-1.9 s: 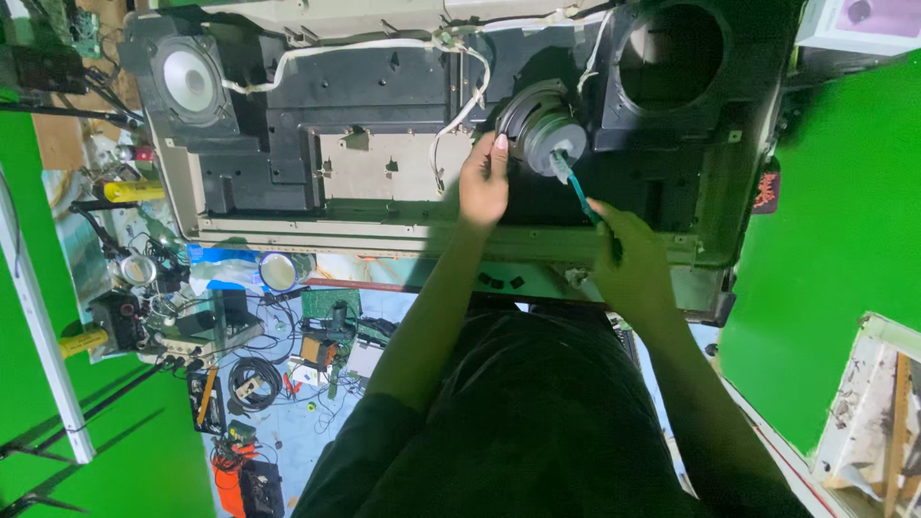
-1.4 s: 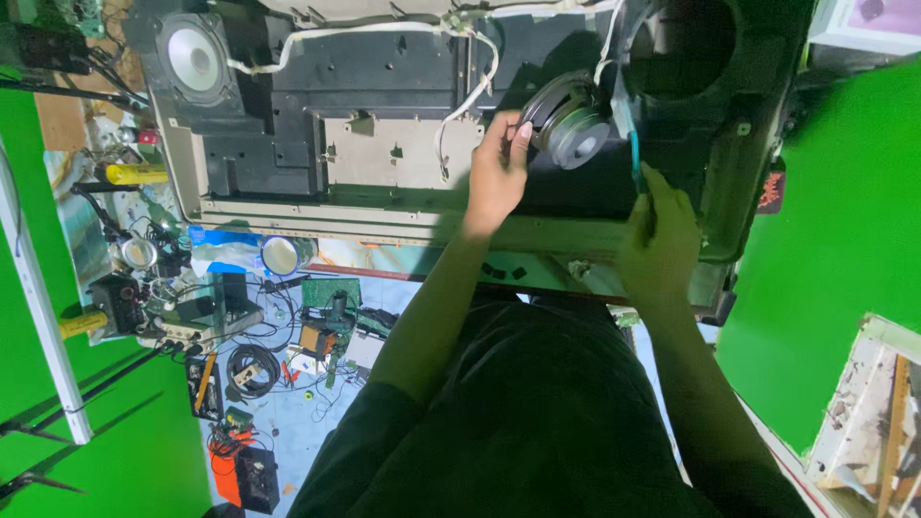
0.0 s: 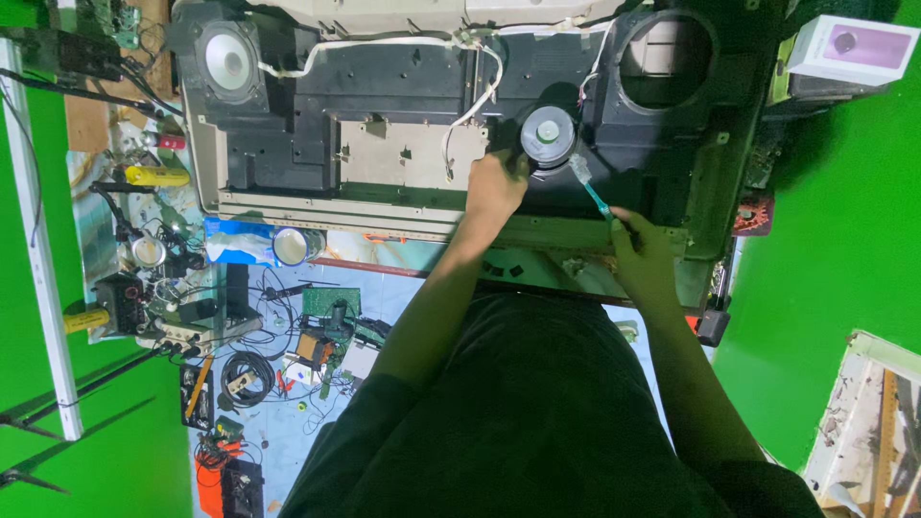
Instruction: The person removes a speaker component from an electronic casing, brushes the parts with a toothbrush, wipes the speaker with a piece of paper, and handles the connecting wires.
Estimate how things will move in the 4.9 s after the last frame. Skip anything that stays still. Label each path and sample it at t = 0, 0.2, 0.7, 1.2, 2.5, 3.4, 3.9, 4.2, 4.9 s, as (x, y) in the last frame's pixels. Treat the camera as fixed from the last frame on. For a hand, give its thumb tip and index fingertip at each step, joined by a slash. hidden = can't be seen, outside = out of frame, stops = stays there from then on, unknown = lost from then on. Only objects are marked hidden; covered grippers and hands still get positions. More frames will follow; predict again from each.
teal toothbrush: (596, 196) (588, 198) (508, 227) hidden (343, 274) (327, 241) stops
left hand: (525, 158)/(515, 160) (515, 159)/(511, 154) (476, 218)/(470, 215) (354, 277)/(360, 272) (299, 253)/(313, 258) (327, 255)/(297, 225) (333, 254)/(298, 223) (333, 254)/(298, 221) (339, 247)/(301, 210)
right hand: (614, 227)/(610, 212) (605, 231)/(601, 215) (528, 256)/(526, 239) (438, 295)/(439, 289) (359, 295)/(361, 283) (354, 271)/(341, 248) (349, 262)/(350, 247) (347, 257)/(348, 250) (362, 280)/(342, 254)

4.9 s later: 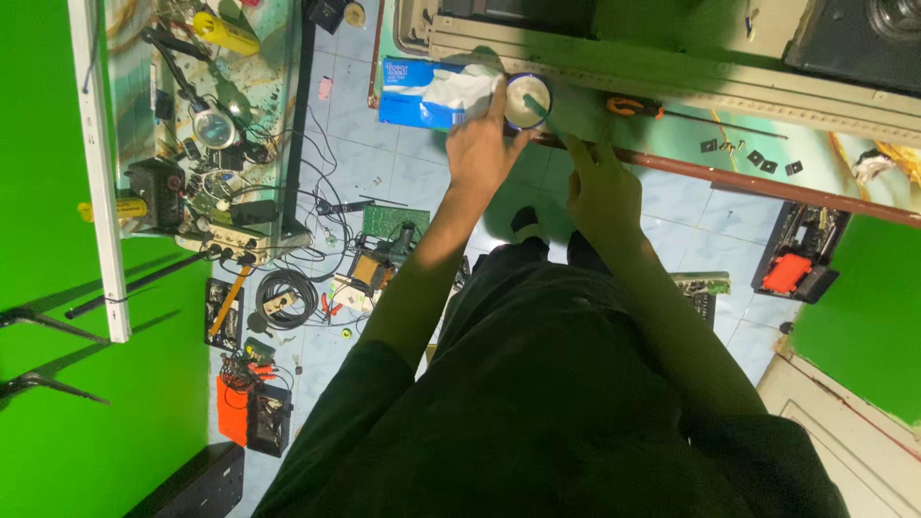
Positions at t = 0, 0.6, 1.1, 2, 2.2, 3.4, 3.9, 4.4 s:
teal toothbrush: (547, 119) (544, 117) (545, 130) (545, 136) (546, 140) (667, 130) outside outside
left hand: (531, 134)/(496, 77) (527, 134)/(496, 77) (523, 135)/(495, 79) (517, 134)/(490, 84) (515, 135)/(488, 84) (602, 130)/(599, 90) (913, 83)/outside (920, 67)/outside
right hand: (577, 174)/(570, 135) (574, 178)/(567, 137) (576, 177)/(566, 137) (573, 189)/(566, 154) (576, 191)/(568, 158) (696, 188)/(699, 157) outside outside

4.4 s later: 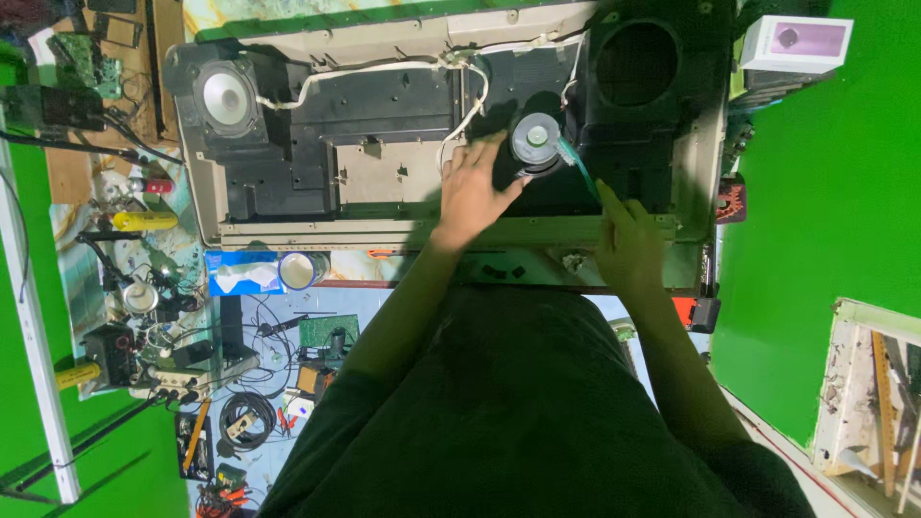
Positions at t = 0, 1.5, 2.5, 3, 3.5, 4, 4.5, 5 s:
teal toothbrush: (581, 170) (556, 162) (551, 150) (537, 164) (565, 127) (569, 128) (589, 134) (565, 147)
left hand: (527, 180)/(504, 133) (530, 174)/(506, 139) (523, 180)/(511, 150) (523, 178)/(512, 143) (523, 179)/(511, 144) (520, 181)/(510, 145) (520, 181)/(510, 145) (517, 183)/(508, 152)
right hand: (605, 213)/(601, 180) (588, 214)/(574, 177) (580, 195)/(566, 158) (575, 204)/(559, 173) (589, 177)/(585, 140) (590, 177)/(588, 141) (606, 185)/(607, 146) (594, 202)/(587, 162)

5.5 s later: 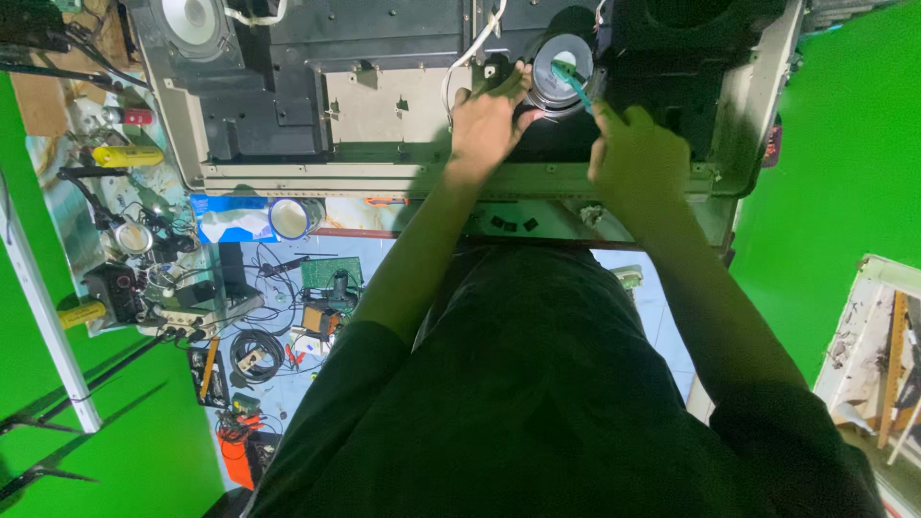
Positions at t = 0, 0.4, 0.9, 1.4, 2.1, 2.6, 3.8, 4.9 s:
teal toothbrush: (578, 89) (590, 80) (588, 70) (586, 86) (586, 93) (575, 82) (603, 78) (625, 56)
left hand: (542, 112)/(531, 70) (540, 114)/(531, 70) (540, 111)/(531, 70) (542, 113)/(531, 74) (544, 115)/(533, 77) (531, 125)/(524, 74) (523, 131)/(512, 115) (550, 120)/(508, 70)
right hand: (605, 142)/(599, 100) (611, 127)/(613, 89) (625, 113)/(620, 88) (620, 110)/(621, 100) (610, 123)/(603, 100) (606, 146)/(597, 101) (626, 137)/(624, 100) (635, 110)/(641, 80)

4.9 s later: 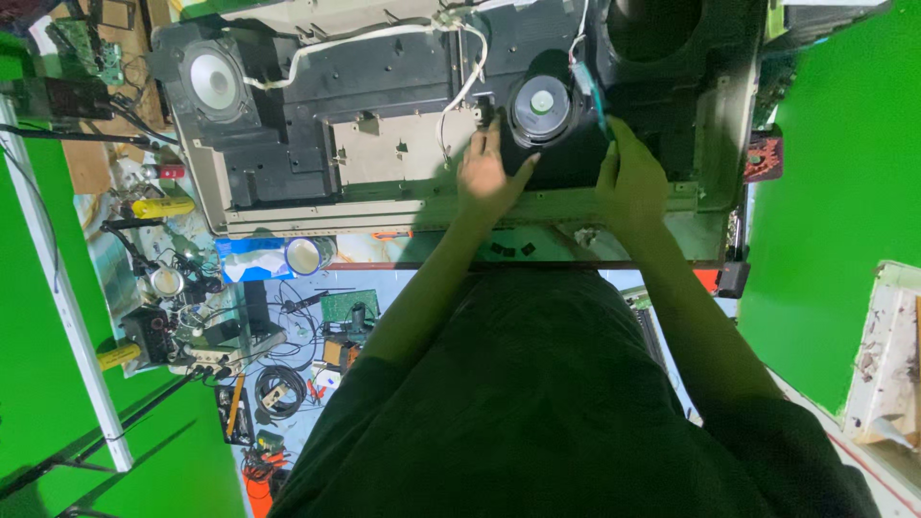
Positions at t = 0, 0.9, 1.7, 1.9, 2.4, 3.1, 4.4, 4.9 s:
teal toothbrush: (596, 101) (567, 56) (563, 70) (570, 95) (575, 145) (558, 161) (565, 128) (572, 126)
left hand: (535, 159)/(495, 116) (509, 137)/(497, 119) (504, 127)/(516, 114) (506, 126)/(517, 117) (520, 133)/(520, 113) (514, 125)/(514, 105) (507, 127)/(507, 108) (505, 125)/(506, 105)
right hand: (610, 148)/(613, 120) (523, 131)/(570, 95) (587, 109)/(590, 121) (602, 124)/(603, 122) (616, 167)/(607, 148) (597, 213)/(586, 162) (593, 143)/(585, 134) (612, 155)/(600, 136)

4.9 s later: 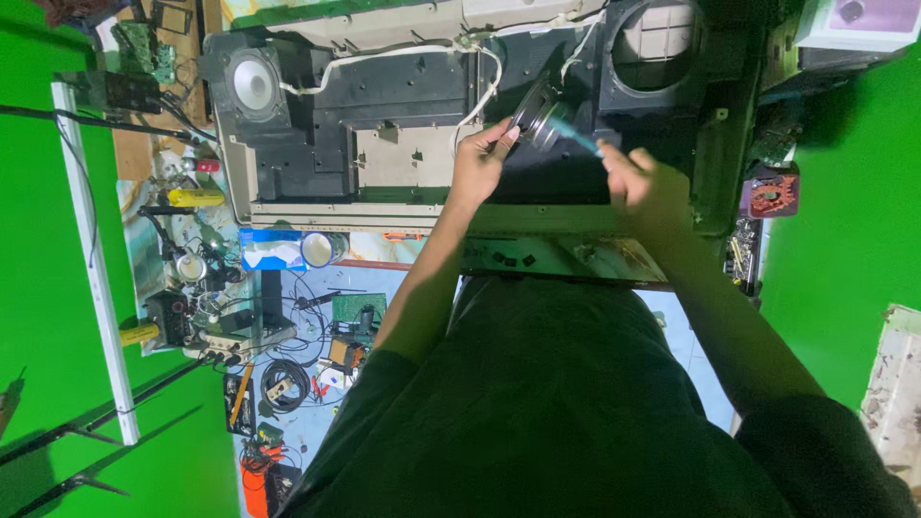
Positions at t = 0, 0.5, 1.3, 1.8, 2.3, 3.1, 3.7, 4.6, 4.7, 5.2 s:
teal toothbrush: (577, 137) (570, 140) (574, 149) (580, 126) (584, 128) (581, 124) (586, 119) (580, 123) (581, 123) (578, 131)
left hand: (516, 134)/(517, 116) (517, 136)/(518, 119) (515, 135)/(518, 117) (514, 145)/(514, 133) (506, 139)/(506, 138) (501, 137)/(502, 135) (496, 128)/(498, 119) (554, 102)/(533, 108) (546, 99)/(532, 109) (537, 104)/(519, 93)
right hand: (614, 166)/(604, 147) (594, 158)/(588, 142) (601, 169)/(592, 151) (620, 154)/(604, 139) (616, 161)/(605, 139) (603, 158)/(596, 139) (605, 161)/(600, 125) (598, 172)/(595, 135) (598, 171)/(597, 132) (600, 177)/(598, 141)

